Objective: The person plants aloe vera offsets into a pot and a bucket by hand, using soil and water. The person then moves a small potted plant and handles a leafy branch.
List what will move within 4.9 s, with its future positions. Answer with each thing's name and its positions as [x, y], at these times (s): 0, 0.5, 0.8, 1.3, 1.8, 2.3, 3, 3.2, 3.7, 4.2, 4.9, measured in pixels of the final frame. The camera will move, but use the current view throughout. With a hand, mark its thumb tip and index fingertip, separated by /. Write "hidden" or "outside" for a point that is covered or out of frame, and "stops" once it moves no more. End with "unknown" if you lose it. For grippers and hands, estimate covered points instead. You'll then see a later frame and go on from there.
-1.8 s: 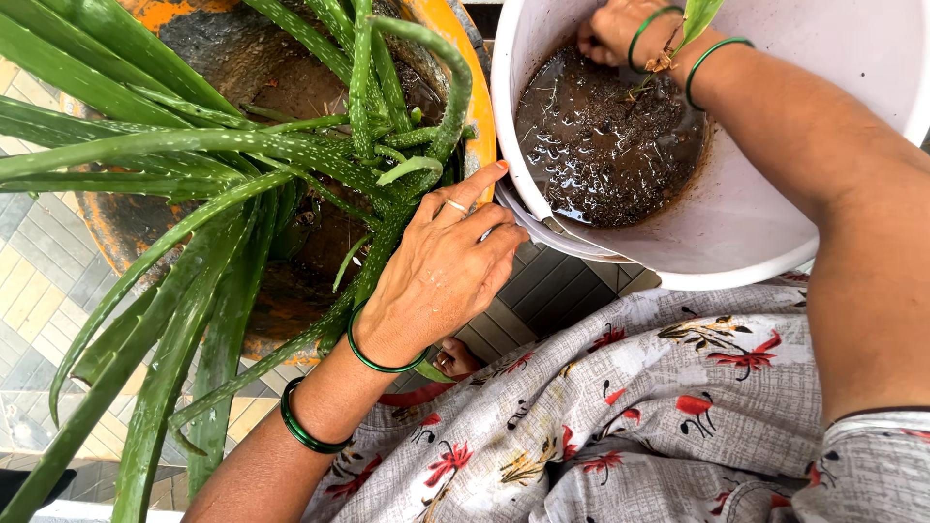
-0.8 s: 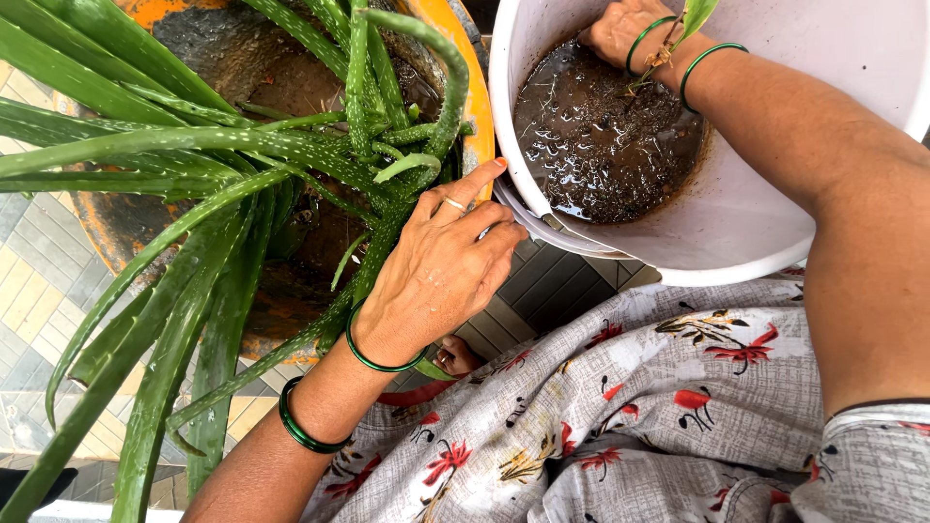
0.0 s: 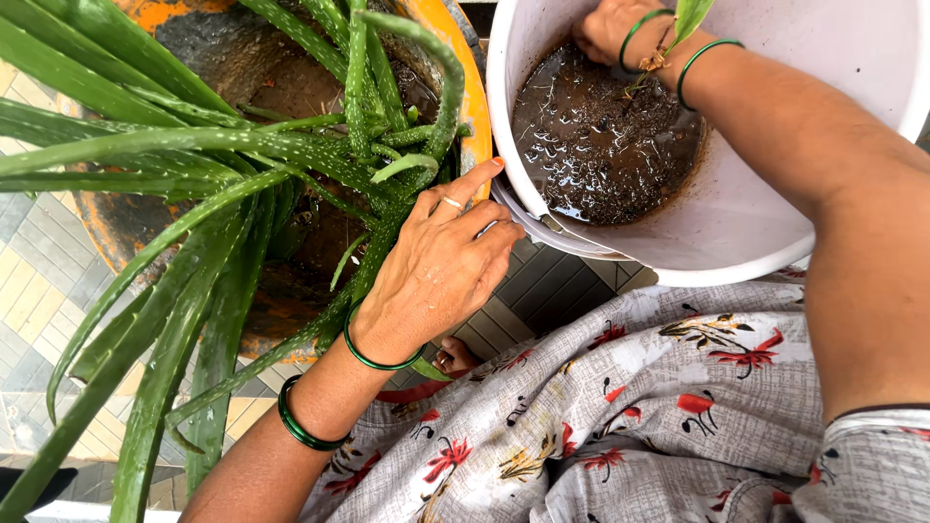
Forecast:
right hand: [594, 44]/[590, 40] [632, 41]/[640, 47] [635, 37]/[648, 43] [634, 35]/[648, 36] [626, 38]/[639, 38] [618, 40]/[630, 38] [625, 44]/[635, 40] [627, 46]/[636, 42] [634, 60]/[641, 55] [626, 182]/[633, 175] [525, 119]/[524, 114]

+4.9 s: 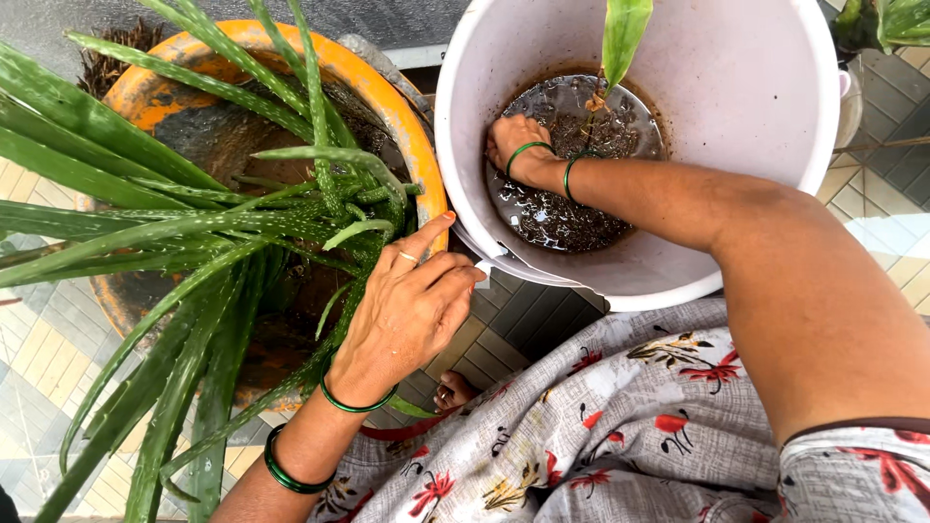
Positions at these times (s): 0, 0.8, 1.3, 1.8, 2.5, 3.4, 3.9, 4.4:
right hand: [499, 151]/[498, 146] [550, 195]/[542, 196] [544, 201]/[540, 196] [529, 214]/[527, 213] [518, 188]/[514, 182] [525, 172]/[501, 151] [565, 173]/[522, 126] [552, 173]/[509, 135]

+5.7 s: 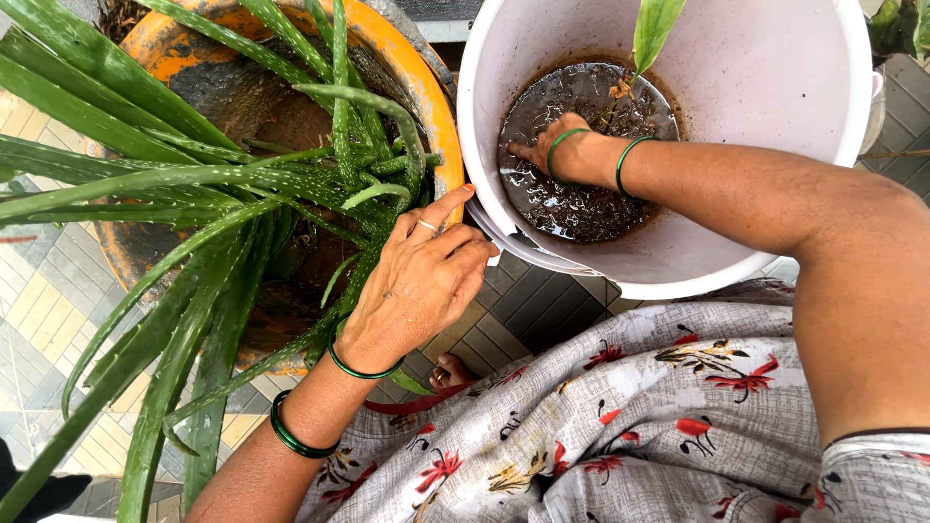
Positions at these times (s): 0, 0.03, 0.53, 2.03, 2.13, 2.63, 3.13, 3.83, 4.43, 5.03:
right hand: [546, 160]/[508, 145] [547, 159]/[509, 146] [526, 154]/[511, 146] [530, 123]/[513, 122] [537, 127]/[518, 119] [552, 131]/[532, 123] [547, 144]/[530, 140] [541, 159]/[535, 152] [541, 161]/[534, 154] [553, 116]/[539, 98]

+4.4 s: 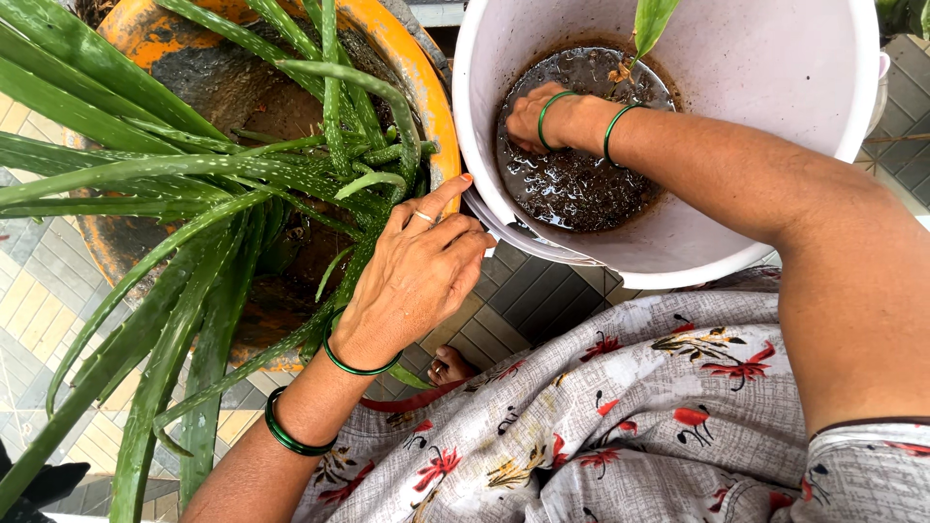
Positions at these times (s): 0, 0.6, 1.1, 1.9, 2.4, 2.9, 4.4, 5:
left hand: [477, 259]/[484, 245] [477, 259]/[483, 244] [477, 258]/[484, 243] [474, 260]/[483, 245] [477, 259]/[484, 246] [470, 258]/[481, 247] [421, 252]/[467, 227] [407, 247]/[452, 230]
right hand: [539, 152]/[531, 145] [551, 106]/[537, 88] [573, 122]/[555, 111] [564, 131]/[550, 119] [554, 136]/[541, 122] [552, 152]/[535, 144] [822, 181]/[838, 161] [752, 225]/[771, 219]

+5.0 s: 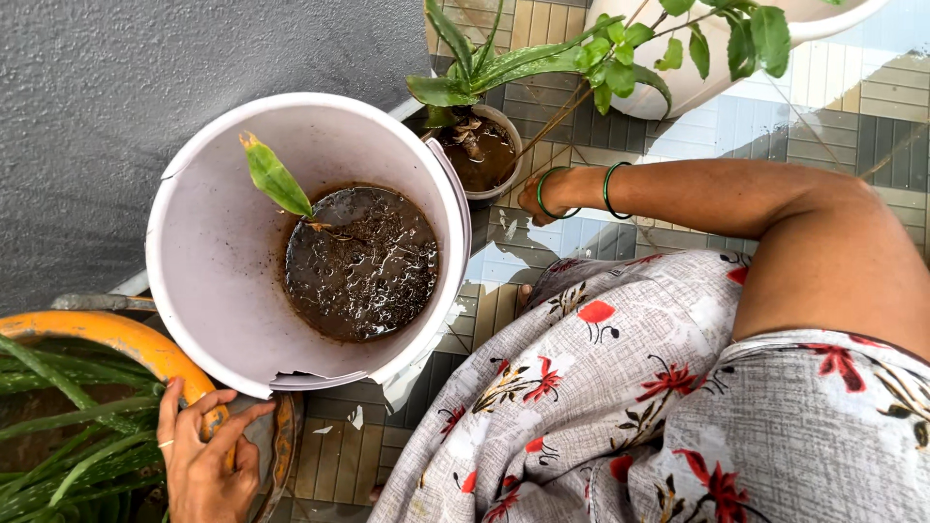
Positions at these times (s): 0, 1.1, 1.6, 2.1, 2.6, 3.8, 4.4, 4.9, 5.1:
leafy green branch with a thin woody stem: [647, 46] [655, 51] [588, 60] [417, 66] [368, 85] [427, 76] [429, 74] [346, 149] [313, 145]
right hand: [536, 222]/[548, 209] [522, 175]/[530, 162] [503, 168]/[505, 155] [488, 140]/[478, 129] [472, 132]/[451, 101] [483, 88]/[487, 56] [495, 65]/[512, 46] [548, 66]/[536, 28] [593, 1]/outside

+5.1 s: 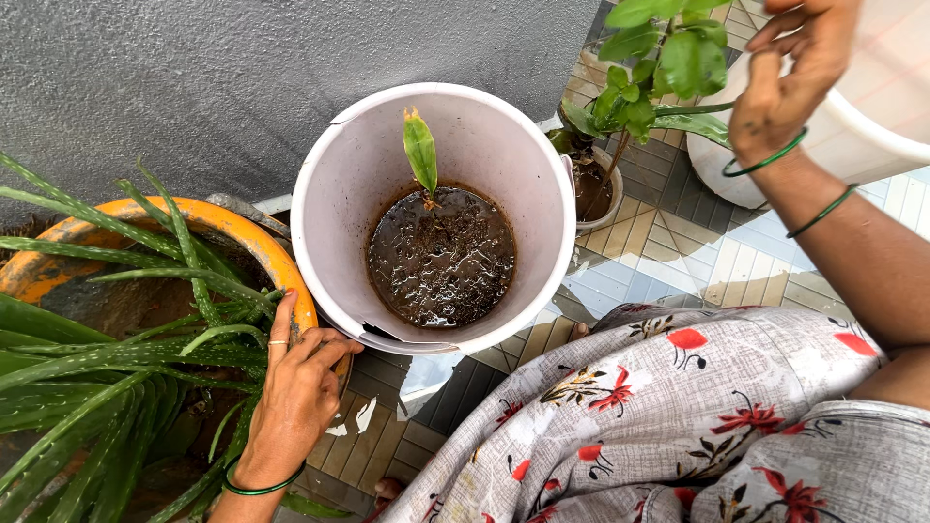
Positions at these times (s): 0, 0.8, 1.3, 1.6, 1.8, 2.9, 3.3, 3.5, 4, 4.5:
leafy green branch with a thin woody stem: [657, 65] [657, 65] [657, 65] [657, 65] [657, 65] outside outside outside [815, 46] [620, 28]
left hand: [315, 375]/[355, 345] [314, 373]/[351, 347] [318, 380]/[357, 350] [320, 382]/[356, 355] [325, 376]/[358, 352] [338, 388]/[363, 353] [417, 292]/[440, 265] [556, 207]/[569, 149] [611, 133]/[599, 75] [587, 101]/[589, 80]
right hand: [771, 46]/[781, 4] [662, 206]/[663, 196] [735, 170]/[740, 136] [728, 163]/[747, 136] [699, 146]/[708, 104] [684, 88]/outside [683, 32]/outside [672, 52]/outside [690, 146]/outside [753, 149]/[747, 50]

